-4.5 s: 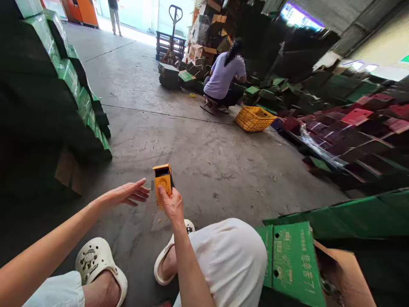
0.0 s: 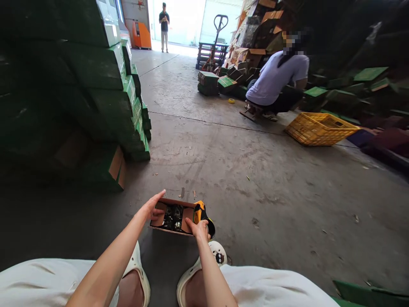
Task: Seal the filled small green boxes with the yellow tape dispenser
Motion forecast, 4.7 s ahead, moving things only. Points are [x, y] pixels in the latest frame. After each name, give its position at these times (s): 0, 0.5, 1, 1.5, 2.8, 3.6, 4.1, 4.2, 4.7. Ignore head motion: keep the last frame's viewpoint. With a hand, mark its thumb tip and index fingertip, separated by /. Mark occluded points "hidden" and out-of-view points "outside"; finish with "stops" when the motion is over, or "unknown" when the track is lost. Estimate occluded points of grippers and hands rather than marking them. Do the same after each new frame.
yellow tape dispenser: [203, 219] [202, 218] [189, 206] [188, 205] [194, 204] [193, 210] [194, 215] [193, 214] [191, 206]
small green cardboard box: [174, 217] [174, 217] [170, 216] [167, 216] [170, 226] [169, 228] [168, 233] stops
left hand: [165, 194]/[163, 196] [163, 209]/[157, 204] [162, 207]/[156, 201] [176, 230]/[179, 213] [176, 240]/[179, 215] [168, 244]/[179, 215] [168, 249]/[177, 217] [170, 248]/[177, 216] [175, 248]/[177, 217]
right hand: [187, 217]/[198, 222] [190, 219]/[200, 223] [188, 214]/[190, 209] [186, 213]/[191, 209] [190, 211]/[195, 208] [188, 218]/[195, 218] [189, 224]/[195, 222] [188, 224]/[194, 221] [185, 216]/[192, 216]

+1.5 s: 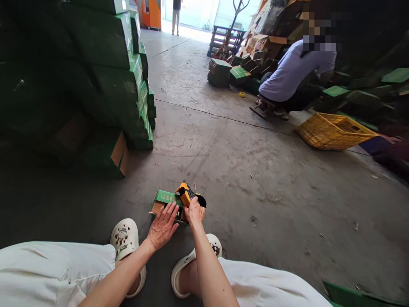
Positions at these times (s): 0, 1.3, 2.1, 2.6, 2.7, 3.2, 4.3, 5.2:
yellow tape dispenser: [190, 198] [196, 198] [195, 203] [196, 209] [194, 207] [193, 199] [178, 210] [173, 197]
small green cardboard box: [168, 207] [171, 216] [169, 218] [168, 223] [168, 221] [170, 222] [164, 217] [171, 221]
left hand: [177, 221]/[180, 205] [176, 230]/[179, 207] [167, 233]/[180, 206] [167, 238]/[177, 208] [169, 237]/[178, 208] [174, 238]/[178, 208] [159, 222]/[161, 205] [156, 213]/[157, 208]
right hand: [187, 206]/[193, 202] [191, 204]/[197, 202] [189, 210]/[195, 211] [189, 216]/[195, 215] [189, 216]/[194, 214] [187, 209]/[193, 209] [172, 216]/[180, 212] [173, 201]/[180, 205]

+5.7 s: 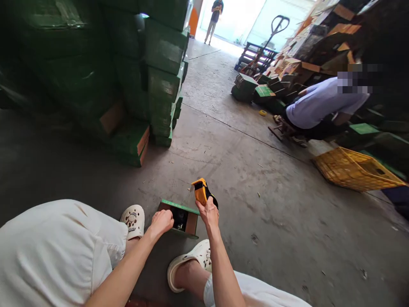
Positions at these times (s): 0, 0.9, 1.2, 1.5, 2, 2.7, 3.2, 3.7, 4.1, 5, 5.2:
yellow tape dispenser: [204, 194] [209, 233] stops
left hand: [171, 218]/[172, 220] [157, 215]/[167, 201] [156, 215]/[166, 199] [156, 215]/[166, 199] [157, 216]/[166, 198] [158, 215]/[167, 197] [161, 212]/[165, 196] [171, 209]/[166, 198] [174, 205]/[168, 199] [167, 211]/[167, 200] [166, 210]/[166, 199]
right hand: [198, 202]/[205, 202] [179, 218]/[179, 217] [170, 216]/[170, 206] [170, 215]/[168, 204] [172, 211]/[172, 206] [180, 215]/[177, 208] [185, 212]/[182, 207] [190, 220]/[194, 220] [192, 222]/[198, 209] [170, 223]/[181, 206] [174, 212]/[181, 202]

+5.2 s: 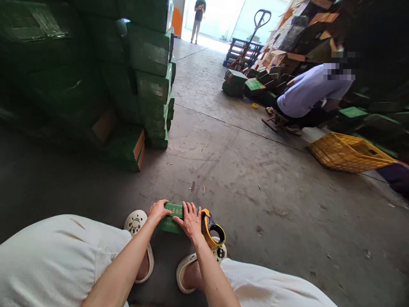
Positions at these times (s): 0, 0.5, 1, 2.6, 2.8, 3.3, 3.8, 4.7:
yellow tape dispenser: [213, 229] [213, 229] [213, 229] [211, 226] [211, 225] [182, 206] [178, 212] [175, 213]
left hand: [169, 212]/[167, 201] [172, 237]/[183, 208] [173, 229]/[181, 207] [171, 224]/[180, 209] [171, 224]/[180, 209] [171, 223]/[180, 210] [171, 228]/[179, 215] [165, 205]/[167, 208]
right hand: [177, 213]/[183, 203] [180, 216]/[183, 203] [179, 237]/[182, 208] [203, 226]/[208, 228] [206, 227]/[209, 229] [185, 200]/[186, 208] [178, 208]/[186, 215] [175, 212]/[183, 217]

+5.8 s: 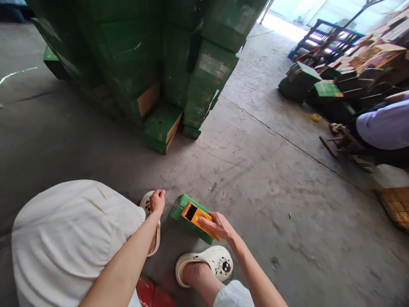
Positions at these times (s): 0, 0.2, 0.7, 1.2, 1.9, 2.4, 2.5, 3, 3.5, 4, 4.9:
yellow tape dispenser: [199, 220] [200, 220] [201, 219] [201, 219] [203, 220] [213, 228] [215, 228] [219, 232] [214, 229] [240, 248] [234, 245]
left hand: [163, 191]/[165, 194] [166, 193]/[168, 197] [173, 202]/[173, 198] unknown
right hand: [198, 219]/[209, 226] [199, 219]/[209, 225] [200, 218]/[208, 226] [201, 219]/[210, 225] [201, 218]/[212, 224] [210, 225]/[225, 231] [211, 226]/[223, 233] [218, 229]/[226, 237] [209, 225]/[220, 234] [234, 245]/[244, 254] [226, 242]/[235, 247]

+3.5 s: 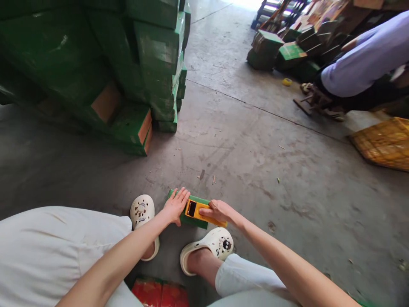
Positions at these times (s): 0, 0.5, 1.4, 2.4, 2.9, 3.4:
yellow tape dispenser: [204, 212] [229, 223] [225, 221] [248, 227] [217, 213] [225, 205]
left hand: [176, 224]/[189, 193] [180, 220]/[191, 195] [196, 228]/[206, 200] [192, 220]/[201, 198] [195, 223]/[201, 197] [188, 215]/[182, 187]
right hand: [198, 210]/[211, 215] [222, 222]/[235, 227] [217, 222]/[227, 223] [242, 227]/[254, 232] [212, 211]/[213, 207] [221, 203]/[227, 206]

